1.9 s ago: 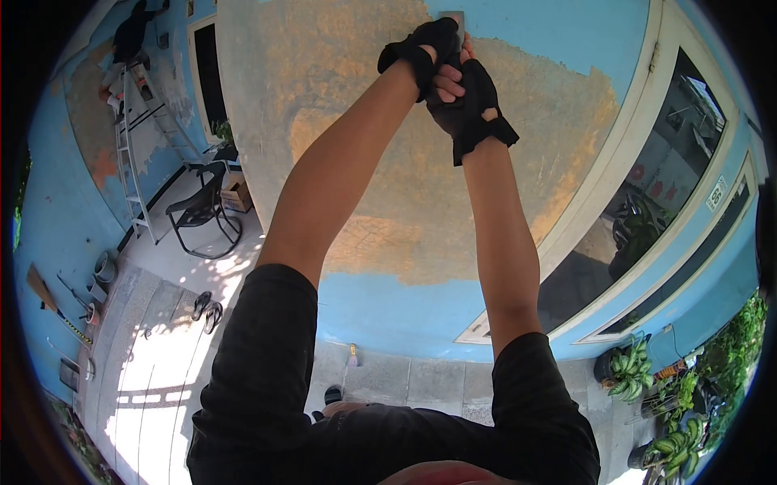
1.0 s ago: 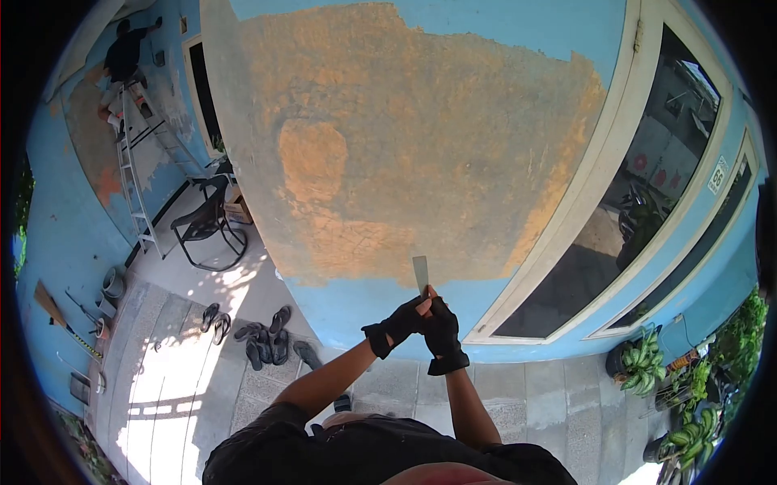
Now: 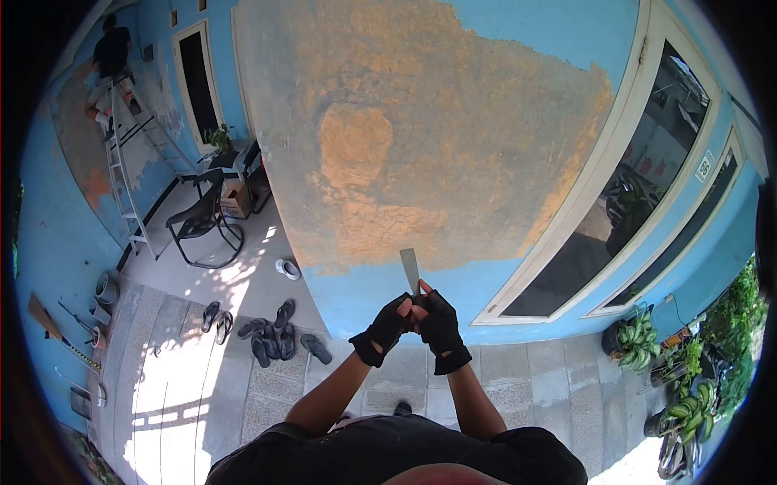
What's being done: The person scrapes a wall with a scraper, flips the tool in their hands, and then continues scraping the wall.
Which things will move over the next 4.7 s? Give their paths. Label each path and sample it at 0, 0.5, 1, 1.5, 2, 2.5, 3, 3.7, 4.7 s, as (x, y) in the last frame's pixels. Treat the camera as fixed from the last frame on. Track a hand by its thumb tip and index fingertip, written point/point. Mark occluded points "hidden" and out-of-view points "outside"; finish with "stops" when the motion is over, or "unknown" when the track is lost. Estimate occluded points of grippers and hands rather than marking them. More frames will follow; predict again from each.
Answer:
metal paint scraper with dark handle: (413, 281) (362, 299) (376, 290) (451, 259) (456, 251) (461, 245) (461, 247) (445, 253) (452, 258)
left hand: (406, 298)/(423, 305) (359, 330)/(370, 324) (377, 331)/(375, 305) (425, 327)/(430, 281) (448, 333)/(436, 279) (453, 317)/(433, 253) (449, 315)/(455, 263) (450, 317)/(457, 270) (451, 323)/(459, 279)
right hand: (413, 308)/(419, 282) (355, 334)/(367, 302) (365, 322)/(383, 290) (424, 290)/(460, 256) (433, 274)/(451, 260) (439, 270)/(458, 266) (442, 266)/(460, 265) (431, 279)/(452, 267) (449, 275)/(462, 269)

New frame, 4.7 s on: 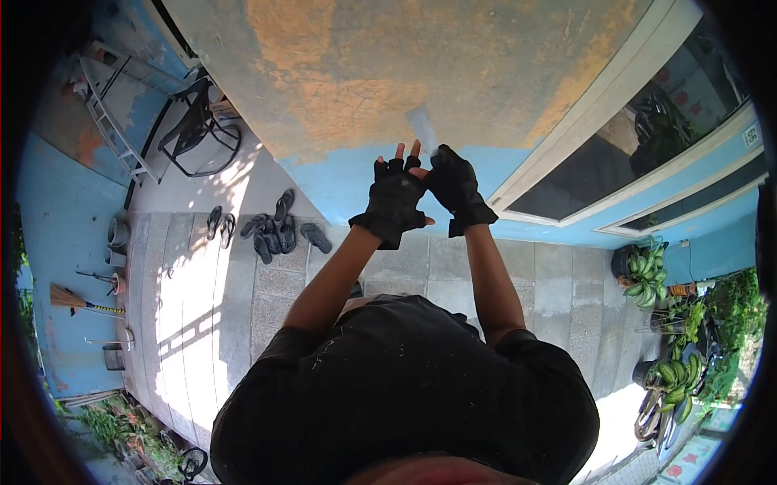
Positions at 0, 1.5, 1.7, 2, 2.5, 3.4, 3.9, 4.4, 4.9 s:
metal paint scraper with dark handle: (429, 141) outside outside outside outside outside outside outside outside
left hand: (425, 222)/(437, 168) outside outside outside outside outside unknown
right hand: (423, 162)/(442, 156) outside outside outside outside outside outside outside outside

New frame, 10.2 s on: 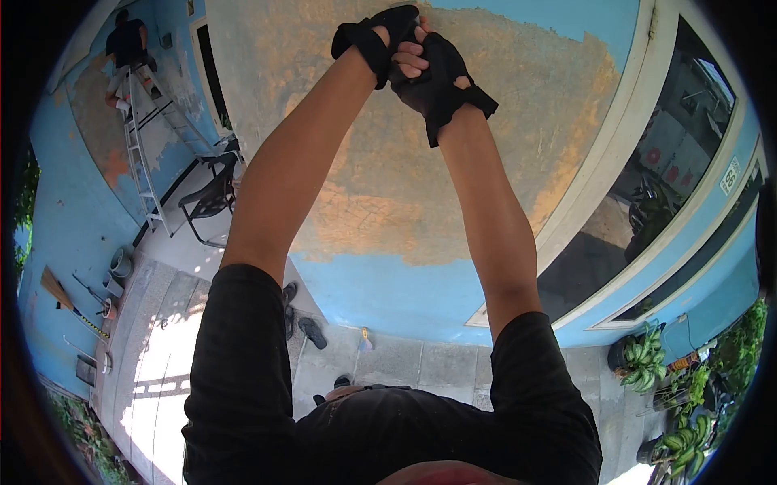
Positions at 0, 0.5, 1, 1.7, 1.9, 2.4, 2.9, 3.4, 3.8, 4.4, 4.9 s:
metal paint scraper with dark handle: (416, 24) (421, 31) (427, 30) (417, 290) (432, 299) (424, 365) (388, 411) (411, 419) (458, 407) (450, 365) (423, 294)
left hand: (416, 8)/(422, 26) (422, 14)/(429, 32) (424, 34)/(441, 51) (403, 308)/(425, 304) (397, 315)/(418, 312) (348, 381)/(376, 370) (324, 421)/(355, 408) (356, 429)/(386, 413) (399, 428)/(426, 406) (392, 377)/(417, 362) (383, 304)/(408, 297)
right hand: (420, 31)/(420, 19) (424, 35)/(426, 26) (432, 50)/(429, 50) (414, 307)/(417, 290) (416, 321)/(430, 301) (411, 380)/(421, 367) (375, 428)/(387, 408) (401, 435)/(411, 416) (447, 427)/(454, 406) (442, 383)/(448, 364) (417, 315)/(424, 296)

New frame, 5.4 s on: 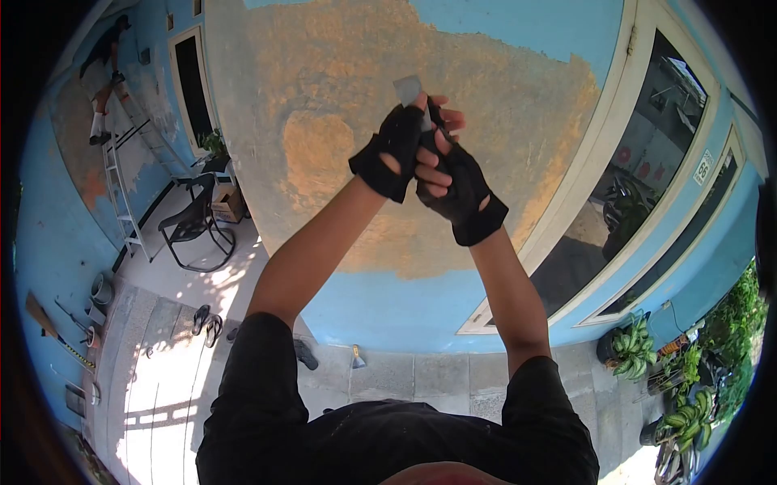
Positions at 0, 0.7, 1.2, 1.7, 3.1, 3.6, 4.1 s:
metal paint scraper with dark handle: (420, 114) (427, 61) (425, 58) (428, 53) (445, 61) (439, 49) (432, 42)
left hand: (418, 94)/(443, 104) (418, 33)/(429, 48) (414, 30)/(429, 44) (425, 20)/(432, 44) (429, 29)/(438, 45) (437, 29)/(440, 45) (428, 26)/(433, 44)
right hand: (445, 133)/(431, 129) (439, 60)/(437, 51) (438, 57)/(435, 45) (439, 55)/(437, 44) (462, 60)/(465, 57) (451, 52)/(456, 50) (444, 49)/(445, 46)

